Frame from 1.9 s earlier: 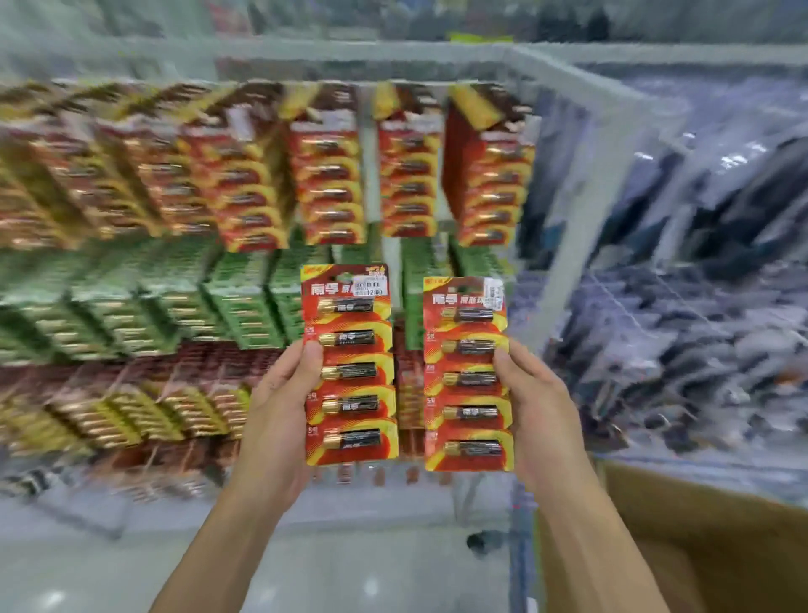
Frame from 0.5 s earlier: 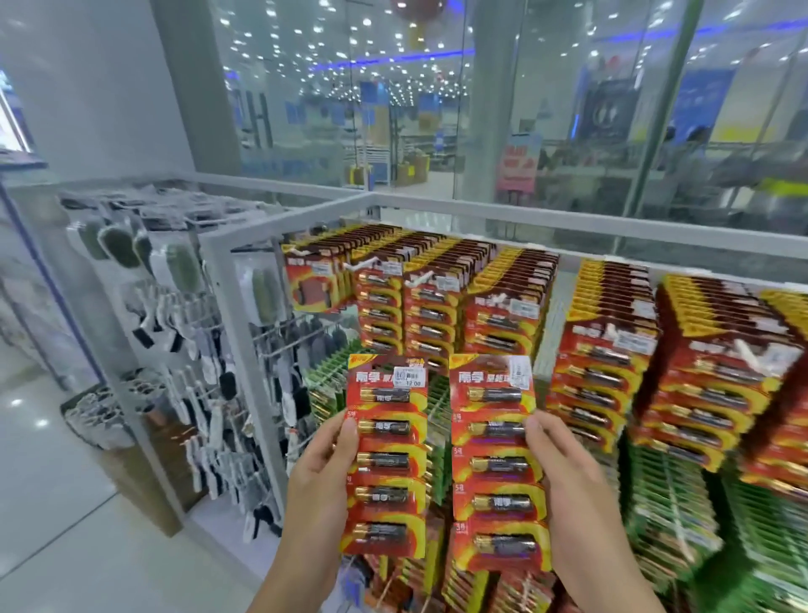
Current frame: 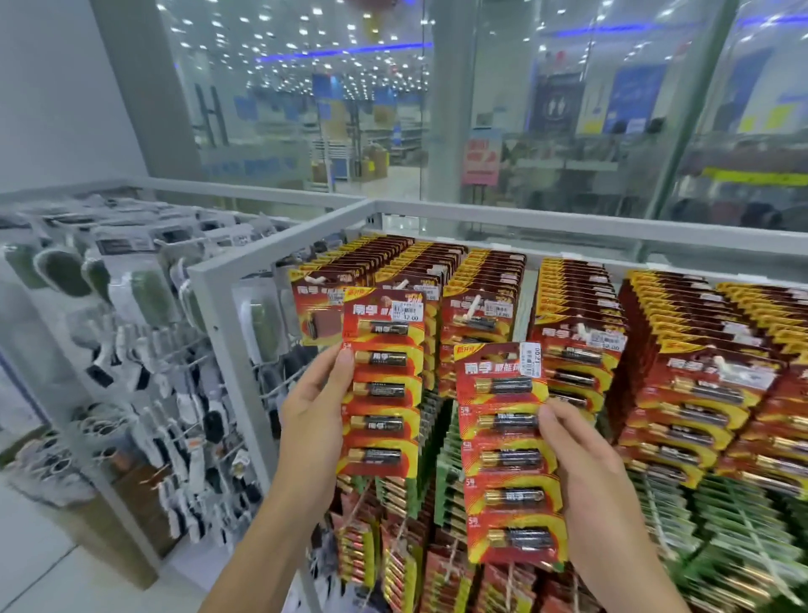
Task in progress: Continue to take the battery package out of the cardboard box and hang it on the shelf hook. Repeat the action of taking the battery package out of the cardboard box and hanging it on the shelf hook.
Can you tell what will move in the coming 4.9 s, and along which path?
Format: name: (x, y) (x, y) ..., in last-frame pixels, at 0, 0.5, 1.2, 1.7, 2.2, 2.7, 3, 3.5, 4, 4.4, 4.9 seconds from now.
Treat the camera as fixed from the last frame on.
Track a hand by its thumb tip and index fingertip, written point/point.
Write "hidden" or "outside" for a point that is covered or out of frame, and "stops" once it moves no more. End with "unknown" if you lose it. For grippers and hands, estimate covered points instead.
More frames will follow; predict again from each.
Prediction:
red and yellow battery pack: (381, 382) (388, 362) (398, 340) (398, 333) hidden hidden hidden hidden hidden hidden hidden
red and yellow battery pack: (510, 452) (479, 428) (463, 372) (466, 352) hidden hidden hidden hidden hidden hidden hidden
left hand: (348, 352)/(367, 339) (359, 332)/(378, 329) (371, 324)/(392, 329) (349, 394)/(363, 394) unknown
right hand: (549, 401)/(533, 380) (513, 379)/(502, 369) (494, 347)/(472, 349) (497, 407)/(497, 397) unknown

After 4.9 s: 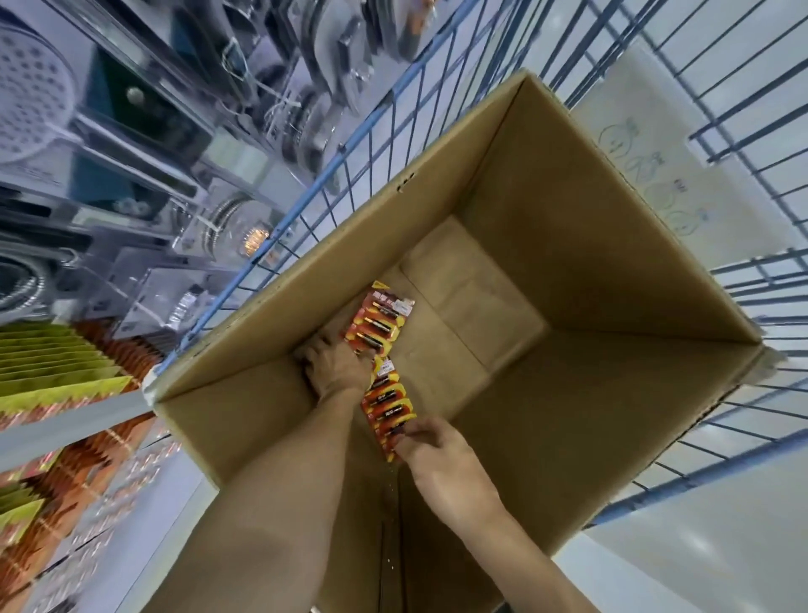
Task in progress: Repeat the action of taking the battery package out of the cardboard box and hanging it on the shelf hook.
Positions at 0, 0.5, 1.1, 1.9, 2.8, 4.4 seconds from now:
red and yellow battery pack: (376, 326) (373, 358) (232, 431) (249, 411) (258, 433) (160, 433)
red and yellow battery pack: (389, 408) (389, 408) (382, 401) (406, 376) hidden hidden
left hand: (367, 351)/(331, 341) (383, 370)/(374, 359) (258, 472)/(222, 406) (254, 428)/(245, 360) (268, 458)/(249, 363) (182, 438)/(161, 399)
right hand: (401, 436)/(401, 426) (445, 413)/(446, 408) (372, 402)/(411, 377) (420, 363)/(413, 344) (283, 409)/(266, 403) (360, 331)/(365, 327)

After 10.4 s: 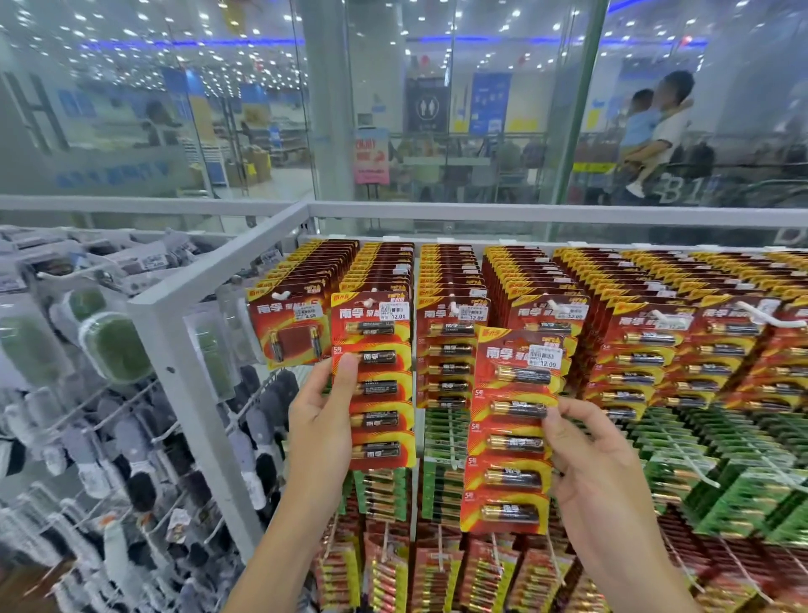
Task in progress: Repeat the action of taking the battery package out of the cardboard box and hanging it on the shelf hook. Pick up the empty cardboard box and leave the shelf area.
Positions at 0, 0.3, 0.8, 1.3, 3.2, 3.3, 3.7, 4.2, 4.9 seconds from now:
red and yellow battery pack: (374, 380) (375, 366) (375, 353) (374, 354) hidden hidden hidden hidden hidden
red and yellow battery pack: (513, 431) (525, 430) (554, 389) (542, 375) hidden hidden hidden hidden hidden
left hand: (349, 357)/(368, 354) (358, 343)/(372, 342) (359, 346)/(366, 348) (348, 352)/(355, 346) unknown
right hand: (545, 402)/(536, 399) (563, 401)/(551, 399) (590, 371)/(582, 371) (568, 351)/(567, 348) unknown

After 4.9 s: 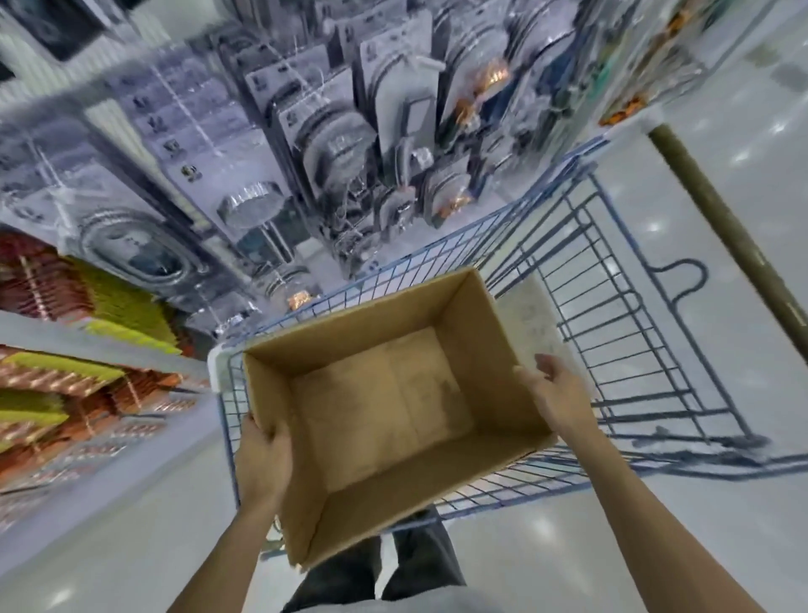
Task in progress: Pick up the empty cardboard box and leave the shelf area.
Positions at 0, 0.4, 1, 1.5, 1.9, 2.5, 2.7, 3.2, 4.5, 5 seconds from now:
open brown cardboard box: (389, 412) (392, 411) (412, 418) (536, 584) outside hidden hidden hidden hidden hidden
left hand: (283, 419)/(270, 413) (283, 465)/(277, 447) (206, 405)/(194, 403) (174, 421)/(182, 366) outside unknown
right hand: (512, 367)/(527, 357) (506, 371)/(509, 362) (669, 418)/(662, 383) unknown

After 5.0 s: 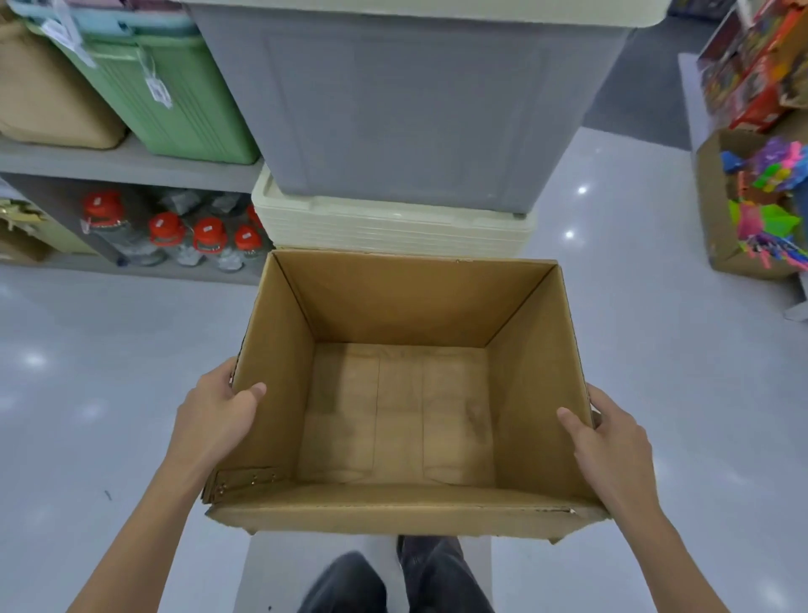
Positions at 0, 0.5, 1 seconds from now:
open brown cardboard box: (404, 398) (390, 351) (392, 364)
left hand: (262, 377)/(271, 372) (316, 341)/(318, 334) (336, 357)/(339, 354)
right hand: (562, 404)/(555, 387) (477, 361)/(482, 352) (458, 375)/(459, 367)

